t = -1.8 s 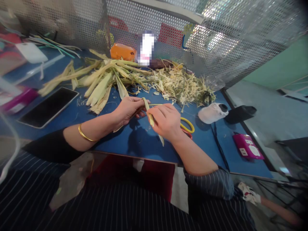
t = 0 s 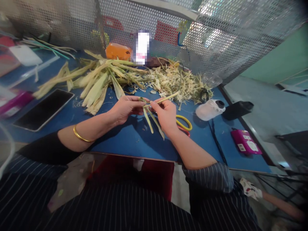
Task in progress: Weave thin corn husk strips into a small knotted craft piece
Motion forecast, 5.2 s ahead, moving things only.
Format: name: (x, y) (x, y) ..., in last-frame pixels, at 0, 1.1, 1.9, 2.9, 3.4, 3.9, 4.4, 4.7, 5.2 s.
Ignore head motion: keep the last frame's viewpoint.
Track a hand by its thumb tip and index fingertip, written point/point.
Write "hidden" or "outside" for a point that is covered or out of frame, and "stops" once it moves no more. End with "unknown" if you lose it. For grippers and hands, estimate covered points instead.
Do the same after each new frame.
knotted corn husk strips: (146, 103) (147, 105) (143, 101) (144, 99) (141, 98) (144, 100) (145, 103) stops
left hand: (149, 104)/(150, 102) (150, 111)/(150, 110) (149, 101)/(146, 103) (146, 101)/(145, 100) (143, 95)/(142, 100) (147, 101)/(142, 98) (147, 103)/(142, 101) (146, 103)/(142, 100) (147, 103)/(145, 103)
right hand: (151, 101)/(152, 105) (151, 103)/(156, 108) (151, 106)/(150, 110) (169, 92)/(164, 95) (166, 93)/(162, 99) (157, 98)/(153, 106) (149, 108)/(150, 116) stops

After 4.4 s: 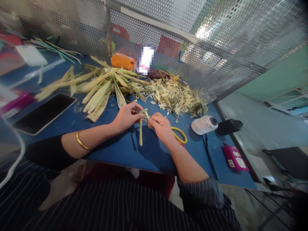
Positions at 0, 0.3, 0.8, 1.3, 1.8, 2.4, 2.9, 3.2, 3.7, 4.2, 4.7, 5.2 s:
knotted corn husk strips: (145, 115) (145, 114) (144, 115) (147, 117) (150, 129) (152, 132) (151, 131) (143, 114) (142, 113) (136, 108) (142, 112) (143, 110)
left hand: (147, 115)/(143, 112) (146, 115)/(142, 112) (147, 115)/(145, 115) (148, 120)/(146, 120) (149, 130)/(147, 135) (152, 135)/(149, 139) (153, 134)/(147, 138) (148, 117)/(145, 120) (147, 113)/(143, 116) (142, 106)/(139, 108) (149, 115)/(144, 116) (145, 110)/(144, 111)
right hand: (149, 119)/(149, 128) (149, 119)/(149, 127) (149, 120)/(150, 129) (149, 119)/(151, 127) (147, 120)/(148, 123) (165, 107)/(165, 115) (166, 106)/(163, 111) (151, 116)/(151, 119) (144, 128)/(141, 124) (156, 138)/(149, 126) (139, 127)/(135, 124) (138, 131)/(137, 134)

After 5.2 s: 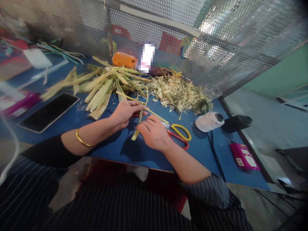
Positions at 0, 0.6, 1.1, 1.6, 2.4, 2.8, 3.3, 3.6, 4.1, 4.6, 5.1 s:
knotted corn husk strips: (144, 107) (143, 105) (143, 106) (148, 114) (148, 118) (151, 123) (151, 120) (149, 109) (149, 112) stops
left hand: (146, 106)/(145, 108) (145, 104)/(145, 105) (145, 105)/(143, 107) (150, 109)/(149, 114) (152, 114)/(149, 123) (156, 126)/(149, 133) (155, 118)/(153, 124) (151, 109)/(151, 110) (152, 111)/(151, 108) (150, 110)/(149, 108) (151, 110)/(149, 110)
right hand: (140, 128)/(139, 131) (146, 119)/(147, 114) (153, 115)/(156, 125) (158, 107)/(153, 112) (161, 105)/(161, 118) (149, 115)/(149, 120) (163, 107)/(160, 110) (149, 117)/(149, 122) (145, 121)/(148, 128) (143, 122)/(146, 129) (150, 116)/(151, 119)

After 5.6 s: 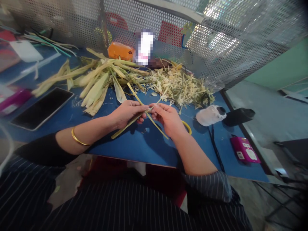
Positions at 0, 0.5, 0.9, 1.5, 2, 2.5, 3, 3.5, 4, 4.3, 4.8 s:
knotted corn husk strips: (146, 111) (148, 115) (146, 103) (146, 104) (144, 107) (147, 108) (143, 106) (144, 115) (144, 118) (141, 110) (144, 107)
left hand: (150, 108)/(147, 112) (154, 116)/(150, 118) (149, 103)/(148, 101) (147, 98)/(150, 101) (146, 107)/(145, 109) (147, 109)/(150, 109) (145, 104)/(145, 106) (150, 113)/(146, 120) (149, 116)/(147, 123) (147, 105)/(147, 111) (145, 109)/(149, 108)
right hand: (153, 105)/(151, 109) (154, 106)/(154, 110) (151, 108)/(151, 113) (149, 111)/(151, 119) (148, 112)/(149, 121) (148, 110)/(147, 117) (147, 116)/(142, 115) (160, 104)/(156, 102) (157, 107)/(154, 108) (145, 120)/(144, 121) (148, 115)/(147, 117)

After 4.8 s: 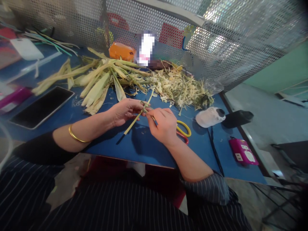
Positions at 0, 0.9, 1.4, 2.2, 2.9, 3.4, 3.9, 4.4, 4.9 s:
left hand: (146, 109)/(150, 108) (152, 109)/(151, 113) (152, 110)/(151, 108) (151, 114)/(149, 113) (149, 105)/(146, 105) (148, 104)/(144, 104) (149, 109)/(148, 107) (148, 111)/(149, 109) (148, 114)/(150, 113)
right hand: (149, 115)/(148, 118) (153, 110)/(154, 109) (151, 110)/(154, 112) (156, 106)/(156, 110) (150, 112)/(151, 111) (156, 104)/(151, 107) (157, 107)/(153, 116) (151, 114)/(152, 123) (151, 112)/(155, 117)

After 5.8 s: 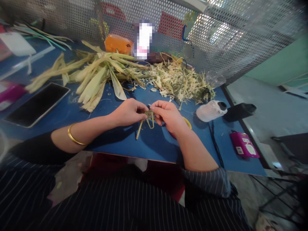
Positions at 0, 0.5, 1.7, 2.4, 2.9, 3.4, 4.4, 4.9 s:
knotted corn husk strips: (149, 115) (151, 128) (145, 104) (141, 100) (145, 101) (143, 101) (144, 103) (144, 104)
left hand: (146, 118)/(149, 117) (151, 129)/(151, 133) (150, 108)/(145, 113) (149, 102)/(144, 106) (149, 105)/(144, 106) (146, 101)/(144, 99) (147, 104)/(146, 104) (149, 103)/(147, 108)
right hand: (149, 107)/(153, 110) (157, 98)/(158, 104) (159, 97)/(158, 98) (141, 117)/(136, 114) (145, 113)/(142, 117) (136, 126)/(135, 127) (150, 107)/(153, 114) (155, 99)/(151, 106)

